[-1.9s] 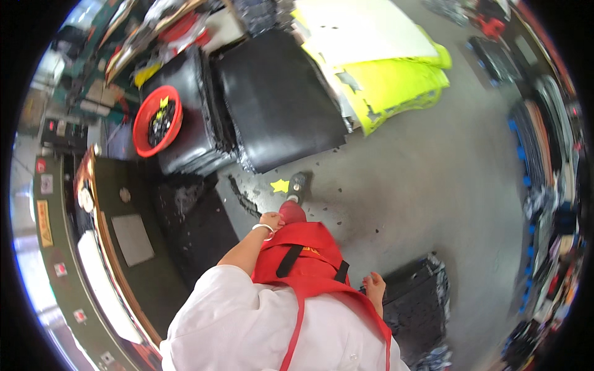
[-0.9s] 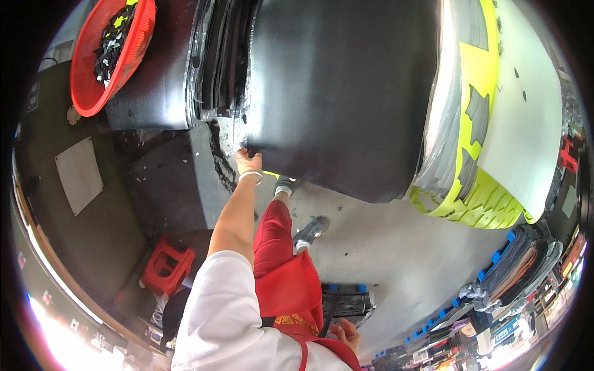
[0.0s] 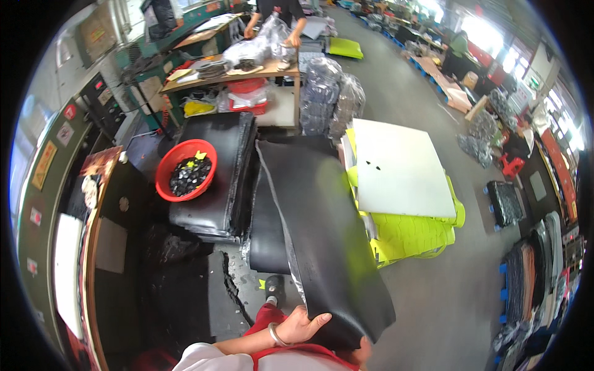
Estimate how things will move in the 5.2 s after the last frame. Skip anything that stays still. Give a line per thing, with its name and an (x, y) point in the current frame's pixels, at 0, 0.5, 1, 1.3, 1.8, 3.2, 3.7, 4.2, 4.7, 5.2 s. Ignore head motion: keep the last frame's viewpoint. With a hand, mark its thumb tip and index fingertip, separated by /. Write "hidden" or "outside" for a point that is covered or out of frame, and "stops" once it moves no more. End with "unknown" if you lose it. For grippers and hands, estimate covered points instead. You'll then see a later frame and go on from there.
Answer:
black rubber sheet: (323, 237) (278, 333) (144, 289) (67, 262) (94, 275) (78, 266) (80, 270) stops
sole-shaped cutting die: (91, 188) (91, 188) (91, 188) (91, 188) (91, 188) (99, 188) (81, 189) (79, 197) (57, 285) (67, 300)
left hand: (329, 312)/(326, 303) (204, 348)/(206, 337) (135, 368)/(129, 356) (108, 346)/(110, 342) (89, 347)/(92, 345) (86, 324)/(79, 322) (83, 324)/(77, 322) (83, 321)/(76, 318) (83, 324)/(78, 325) (77, 319)/(72, 319)
right hand: (362, 331)/(352, 323) (284, 345)/(300, 317) (55, 277)/(55, 259) (37, 276)/(38, 272) (122, 218)/(129, 221) (114, 207)/(111, 183) (88, 180)/(92, 185) (82, 188)/(85, 192) (62, 290)/(59, 277) (76, 311)/(65, 298)

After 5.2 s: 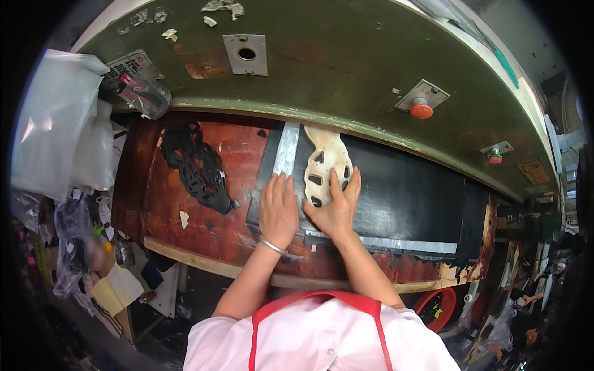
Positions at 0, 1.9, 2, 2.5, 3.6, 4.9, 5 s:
sole-shaped cutting die: (327, 165) (322, 165) (326, 175) (387, 197) (362, 154) (365, 187) (370, 196)
red wooden sliding press table: (320, 262) (320, 262) (320, 262) (320, 262) (336, 212) (340, 290) (340, 290)
left hand: (293, 199)/(289, 178) (294, 208)/(293, 193) (293, 225)/(293, 208) (288, 243)/(288, 226) (313, 193)/(312, 186) (315, 245)/(321, 222) (310, 257)/(315, 235)
right hand: (309, 200)/(333, 169) (311, 215)/(334, 171) (317, 229)/(343, 188) (373, 258)/(403, 220) (474, 144)/(499, 161) (354, 233)/(388, 198) (363, 252)/(393, 210)

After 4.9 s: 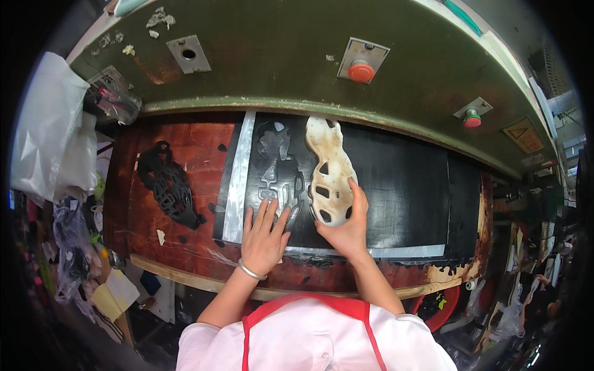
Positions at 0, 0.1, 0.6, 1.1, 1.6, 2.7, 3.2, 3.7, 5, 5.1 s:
sole-shaped cutting die: (331, 171) (335, 178) (384, 194) (365, 159) hidden (361, 170) (424, 211) (391, 182) (373, 134) (373, 134)
red wooden sliding press table: (311, 275) (311, 275) (311, 275) (319, 237) (333, 173) (314, 277) (314, 277) (314, 277) (382, 187) (379, 197)
left hand: (284, 235)/(286, 210) (281, 248)/(282, 224) (273, 249)/(275, 227) (270, 197)/(274, 178) (281, 178)/(284, 173) (291, 217)/(298, 198) (277, 251)/(287, 233) (279, 230)/(290, 212) (281, 191)/(278, 185) (277, 204)/(272, 194)
right hand: (323, 220)/(354, 179) (328, 237)/(361, 191) (366, 248)/(399, 219) (381, 164)/(417, 147) (436, 121)/(476, 131) (343, 207)/(372, 175) (397, 257)/(434, 234) (372, 222)/(406, 196) (355, 192)/(358, 197) (357, 206)/(356, 209)

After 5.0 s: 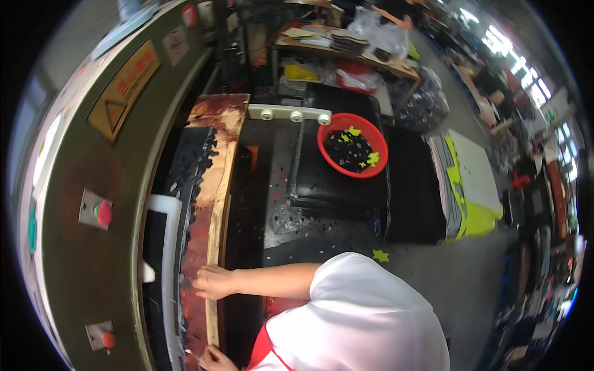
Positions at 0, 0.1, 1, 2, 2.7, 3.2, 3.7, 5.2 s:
black rubber sheet: (154, 269) (154, 269) (154, 269) (154, 269) (154, 269) (154, 269) (154, 269) (203, 305)
sole-shaped cutting die: (148, 273) (148, 273) (207, 262) (185, 225) (172, 228) (164, 229) (164, 229) (305, 161)
red wooden sliding press table: (197, 260) (206, 264) (286, 341) (257, 322) (204, 293) (196, 283) (233, 298) (308, 314)
left hand: (211, 347)/(208, 347) (222, 351)/(216, 351) (260, 354)/(239, 348) (214, 347)/(197, 340) (191, 347)/(188, 344) (202, 343)/(200, 344) (247, 351)/(240, 350) (282, 309)/(259, 306)
right hand: (201, 293)/(207, 288) (212, 294)/(217, 292) (235, 294)/(214, 249) (200, 257)/(183, 227) (122, 261)/(104, 209) (200, 270)/(192, 258) (185, 237)/(197, 230) (335, 148)/(304, 160)

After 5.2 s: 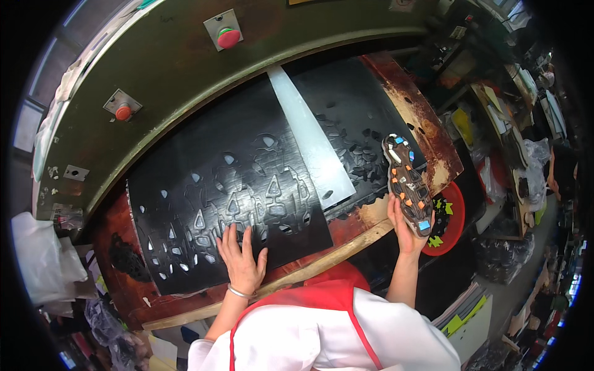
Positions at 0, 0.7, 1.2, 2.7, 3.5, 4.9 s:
black rubber sheet: (223, 181) (223, 180) (218, 190) (224, 202) (234, 203) (215, 225)
sole-shaped cutting die: (408, 185) (375, 187) stops
black rubber cutout: (280, 185) (270, 187) (116, 108) hidden hidden hidden
black rubber cutout: (239, 199) (239, 199) (239, 199) (95, 93) hidden hidden
black rubber cutout: (202, 221) (202, 221) (202, 221) (202, 221) (157, 165) hidden
black rubber cutout: (175, 234) (175, 234) (175, 234) (175, 234) (175, 234) (63, 166)
left hand: (263, 250)/(254, 229) (257, 190)/(269, 183) (81, 100)/(96, 88) (55, 80)/(71, 80) (99, 138)/(111, 133) unknown
right hand: (435, 205)/(409, 184) (312, 232)/(317, 233) (299, 216)/(300, 231) (308, 233)/(297, 230) (279, 248)/(269, 245) (248, 272)/(242, 262)

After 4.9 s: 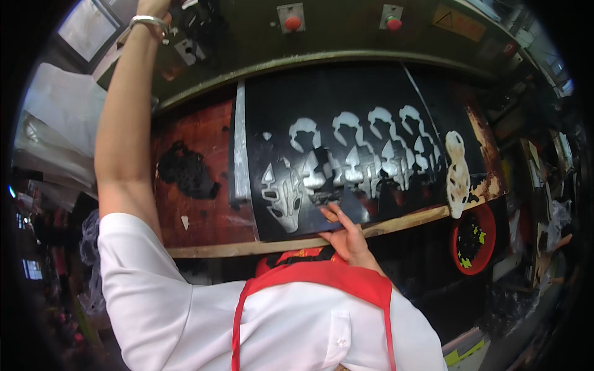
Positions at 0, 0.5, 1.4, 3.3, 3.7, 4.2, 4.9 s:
black rubber sheet: (339, 148) (333, 143) (333, 129) (333, 124) (326, 132) (332, 133) (338, 151)
sole-shaped cutting die: (457, 173) (457, 173) (457, 173) (457, 173) (460, 172) (465, 170) (471, 167)
black rubber cutout: (279, 183) (279, 183) (125, 16) (186, 171) (186, 171) (186, 171) hidden
left hand: outside (290, 217)/(294, 203) unknown
right hand: (339, 212)/(329, 204) (310, 213)/(300, 209) (318, 214)/(323, 216) (455, 191)/(456, 186) (460, 197)/(471, 188) (446, 195)/(464, 173) (492, 195)/(469, 176)

